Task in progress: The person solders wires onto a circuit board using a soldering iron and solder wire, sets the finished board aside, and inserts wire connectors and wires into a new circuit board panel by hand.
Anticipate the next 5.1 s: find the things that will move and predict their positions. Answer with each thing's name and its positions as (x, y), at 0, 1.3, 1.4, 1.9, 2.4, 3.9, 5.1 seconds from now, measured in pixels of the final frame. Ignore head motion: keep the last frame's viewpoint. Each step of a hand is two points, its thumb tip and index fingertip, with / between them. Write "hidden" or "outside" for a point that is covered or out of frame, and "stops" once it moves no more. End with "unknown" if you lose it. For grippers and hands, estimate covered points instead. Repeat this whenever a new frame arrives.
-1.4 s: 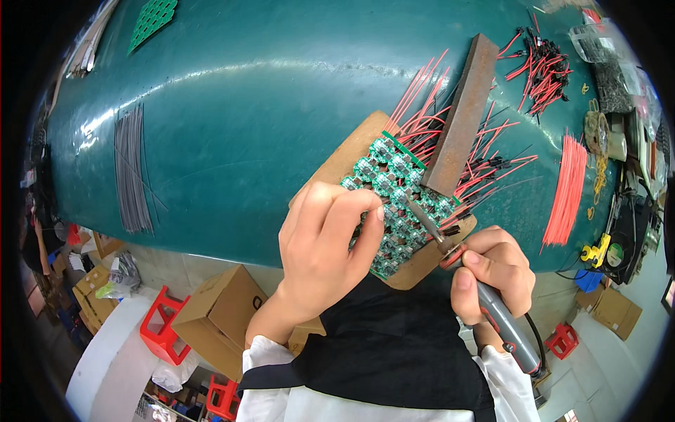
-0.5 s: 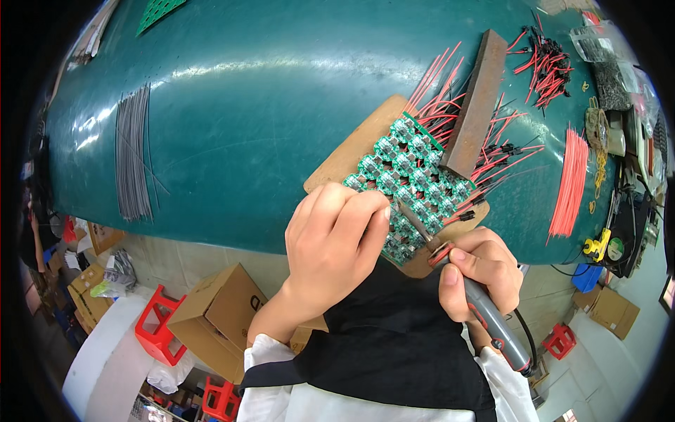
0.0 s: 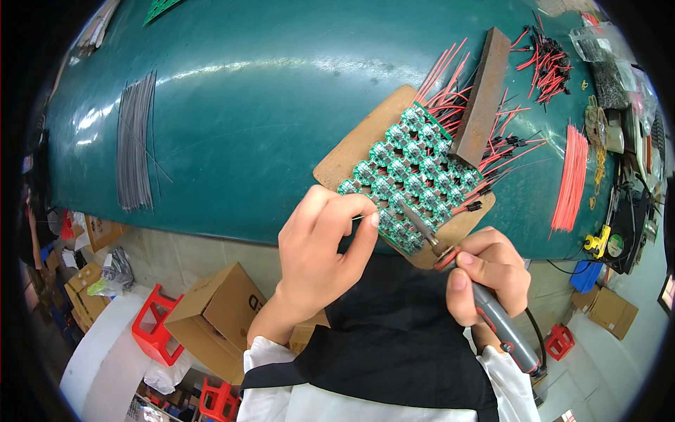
grey soldering iron: (475, 290) (461, 299) (463, 281) (478, 260) (496, 240) (533, 208) (576, 210)
thin solder wire: (373, 213) (355, 221) (357, 223) (366, 217) (378, 202) (411, 155) (379, 144)
left hand: (366, 211)/(366, 206) (352, 223)/(347, 224) (353, 224)/(346, 224) (360, 216)/(359, 215) (373, 204)/(372, 201) (395, 160)/(401, 151) (378, 146)/(378, 135)
right hand: (446, 262)/(463, 257) (433, 272)/(444, 266) (437, 264)/(446, 256) (446, 245)/(451, 236) (464, 228)/(470, 217) (501, 190)/(510, 180) (559, 183)/(571, 172)

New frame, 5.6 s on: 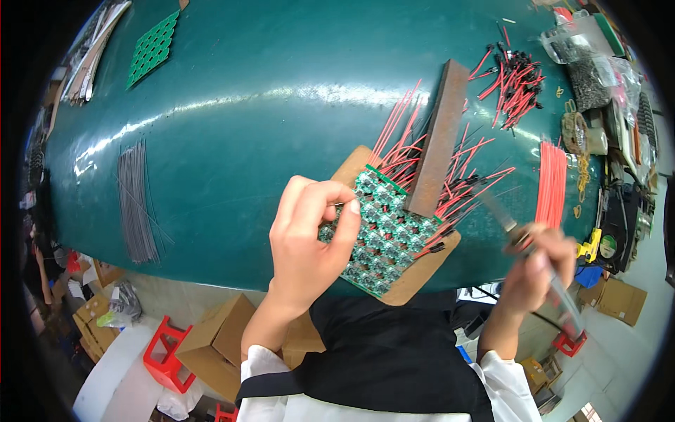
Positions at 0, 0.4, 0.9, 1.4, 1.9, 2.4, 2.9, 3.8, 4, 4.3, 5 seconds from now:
grey soldering iron: (538, 262) (461, 273) (450, 268) (452, 272) (436, 285) (455, 273) (452, 287) (420, 302) (419, 300) (415, 317) (424, 304)
thin solder wire: (349, 203) (353, 204) (360, 203) (345, 209) (350, 219) (344, 210) (338, 225) (343, 234) (339, 233) (328, 249) (304, 247)
left hand: (350, 201)/(346, 197) (352, 203)/(349, 197) (359, 202)/(356, 197) (349, 209)/(344, 201) (348, 219)/(347, 215) (344, 210)/(338, 205) (340, 222)/(335, 219) (339, 235)/(336, 229) (333, 235)/(331, 230) (325, 249)/(323, 246) (310, 246)/(304, 241)
right hand: (530, 243)/(537, 233) (438, 257)/(448, 245) (429, 253)/(438, 242) (426, 256)/(436, 244) (410, 267)/(420, 257) (428, 254)/(439, 245) (433, 268)/(440, 259) (395, 282)/(404, 275) (393, 282)/(402, 273) (390, 296)/(399, 290) (401, 287)/(407, 281)

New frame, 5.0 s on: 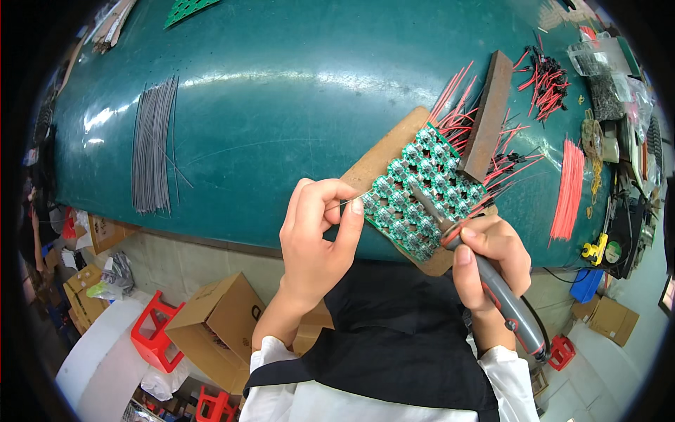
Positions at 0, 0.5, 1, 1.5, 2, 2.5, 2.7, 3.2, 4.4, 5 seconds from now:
grey soldering iron: (480, 265) (469, 285) (446, 295) (441, 294) (461, 259) (461, 253) (485, 243) (493, 233) (508, 202) (525, 189)
thin solder wire: (350, 200) (353, 215) (361, 221) (362, 215) (362, 219) (347, 211) (370, 211) (365, 200) (405, 170) (411, 161)
left hand: (356, 200)/(352, 194) (354, 215)/(351, 211) (356, 221)/(355, 217) (356, 214)/(355, 213) (357, 218)/(355, 217) (352, 216)/(344, 210) (365, 211)/(362, 209) (368, 198)/(367, 195) (396, 176)/(396, 172) (406, 165)/(406, 159)
right hand: (456, 247)/(466, 239) (444, 259)/(456, 252) (421, 274)/(433, 267) (419, 268)/(425, 262) (435, 251)/(437, 239) (432, 245)/(435, 233) (454, 235)/(458, 221) (463, 228)/(467, 211) (478, 196)/(482, 183) (497, 185)/(499, 169)

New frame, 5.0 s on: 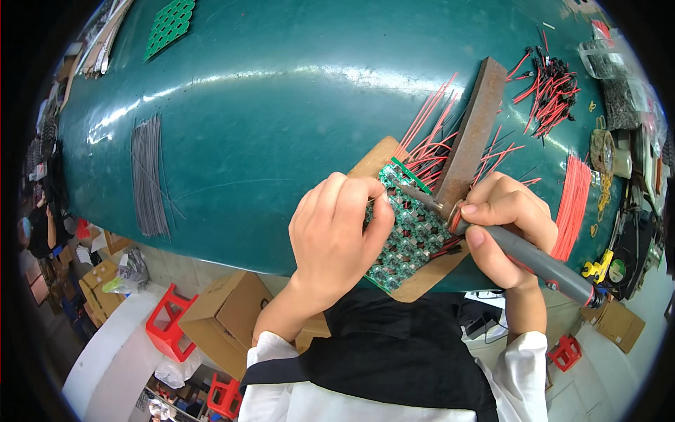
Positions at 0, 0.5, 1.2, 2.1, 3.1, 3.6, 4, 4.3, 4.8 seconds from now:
grey soldering iron: (498, 237) (494, 251) (477, 250) (456, 258) (441, 281) (441, 282) (417, 299) stops
thin solder wire: (381, 195) (357, 203) (353, 197) (362, 173) (341, 189) (334, 208) (347, 208) (346, 211) (319, 209)
left hand: (377, 198)/(373, 196) (361, 201)/(356, 201) (348, 197)/(347, 198) (362, 177)/(359, 174) (342, 193)/(339, 191) (333, 208)/(331, 206) (342, 208)/(340, 207) (342, 210)/(340, 210) (319, 210)/(316, 210)
right hand: (467, 229)/(469, 215) (465, 237)/(469, 226) (445, 241)/(446, 229) (430, 231)/(441, 225) (411, 253)/(425, 249) (418, 256)/(427, 253) (391, 271)/(403, 267) (397, 272)/(407, 268) (397, 268)/(406, 268)

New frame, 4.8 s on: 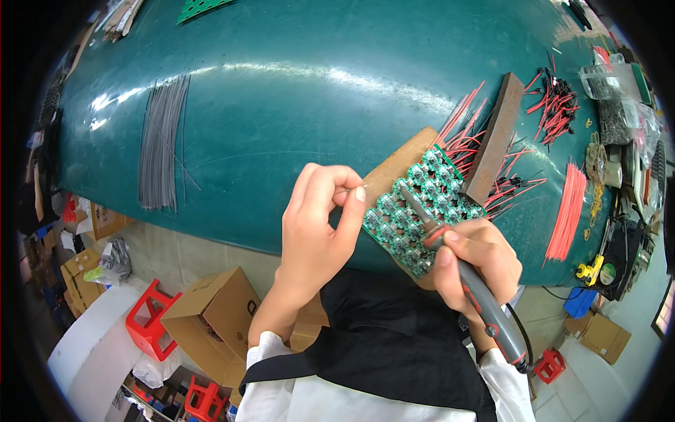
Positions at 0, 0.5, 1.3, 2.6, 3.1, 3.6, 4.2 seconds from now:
grey soldering iron: (465, 273) (434, 292) (410, 306) (460, 279) (614, 257) (581, 263) (539, 180)
thin solder wire: (358, 188) (370, 205) (348, 221) (338, 212) (312, 216) (359, 216) hidden
circuit board panel with red wires: (425, 210) (425, 210) (425, 210) (425, 210) (425, 210) (423, 214) (125, 138)
rusty metal bar: (495, 138) (495, 138) (495, 138) (495, 138) (495, 138) (494, 137) (502, 110)
left hand: (357, 190)/(355, 188) (364, 205)/(365, 201) (348, 221)/(345, 218) (341, 212)/(336, 208) (311, 207)/(310, 197) (362, 212)/(353, 201) (86, 182)/(92, 184)
right hand: (439, 245)/(452, 241) (415, 262)/(429, 257) (399, 279)/(412, 272) (442, 247)/(452, 241) (581, 208)/(589, 201) (527, 188)/(530, 178) (495, 137)/(497, 135)

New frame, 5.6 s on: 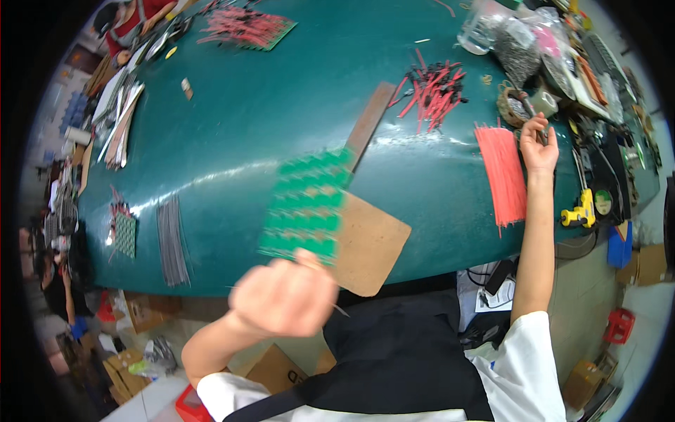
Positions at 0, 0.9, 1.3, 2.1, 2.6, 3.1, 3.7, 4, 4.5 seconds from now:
grey soldering iron: (539, 129) (526, 114) stops
thin solder wire: (339, 309) (357, 292) (362, 286) (198, 298) hidden hidden hidden hidden hidden
rusty metal bar: (366, 129) (366, 129) (366, 129) (366, 129) (366, 129) (366, 129) (336, 121) (318, 135) (318, 135)
brown cardboard pad: (356, 241) (259, 160) (243, 140) stops
bare green circuit board panel: (306, 209) (275, 290) (323, 246) (326, 249) (336, 245) (343, 221) stops
red wire with black connector: hidden hidden hidden hidden hidden hidden (430, 174) (365, 224) (287, 219)
left hand: (287, 248)/(291, 261) (285, 337)/(282, 336) (346, 285)/(342, 277) (201, 300)/(199, 304) (204, 296)/(204, 295) (257, 283)/(252, 276) (328, 135)/(323, 114) (376, 239)/(370, 216) (307, 213)/(303, 208)
right hand: (550, 127)/(537, 113) (303, 187)/(274, 178) (355, 172)/(321, 148) (368, 241)/(335, 227) (374, 294)/(345, 248) (424, 114)/(447, 117) (433, 195)/(434, 201) (394, 239)/(395, 231) (412, 139)/(429, 139)

